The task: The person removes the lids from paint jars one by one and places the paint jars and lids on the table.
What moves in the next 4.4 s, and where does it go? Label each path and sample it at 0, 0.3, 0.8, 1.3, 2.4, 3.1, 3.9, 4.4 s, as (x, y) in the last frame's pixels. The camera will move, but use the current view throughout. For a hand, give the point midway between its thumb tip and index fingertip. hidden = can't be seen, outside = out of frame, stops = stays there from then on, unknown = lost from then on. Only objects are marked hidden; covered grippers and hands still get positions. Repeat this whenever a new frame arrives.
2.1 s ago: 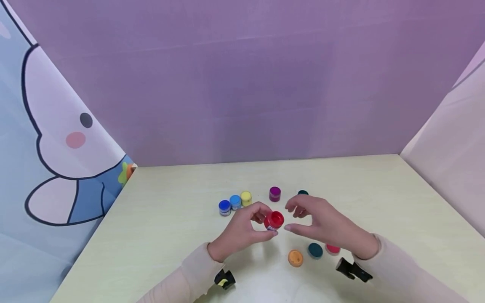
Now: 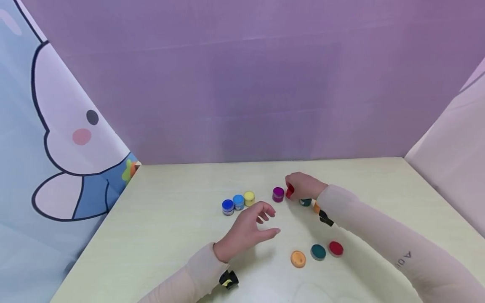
purple paint jar: (278, 195) (278, 195) (278, 195) (277, 196) (284, 215) (280, 222) stops
purple jar lid: (278, 191) (278, 191) (278, 191) (277, 191) (287, 210) (284, 217) (286, 220) (286, 221)
right hand: (288, 196) (288, 198) (276, 193) (274, 196) (282, 216) (277, 224) (278, 228) (278, 229)

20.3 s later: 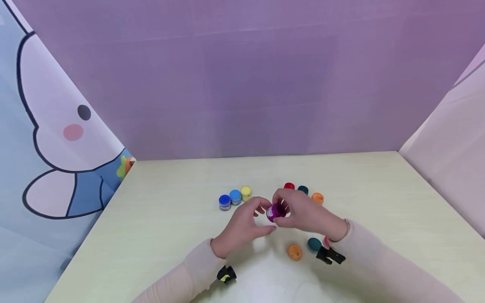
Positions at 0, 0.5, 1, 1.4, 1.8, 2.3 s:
purple paint jar: (275, 212) (280, 185) (272, 183) (271, 185) stops
left hand: (272, 217) (265, 201) (265, 200) (265, 202) stops
right hand: (272, 217) (277, 189) (270, 187) (270, 189) (269, 191) (276, 179)

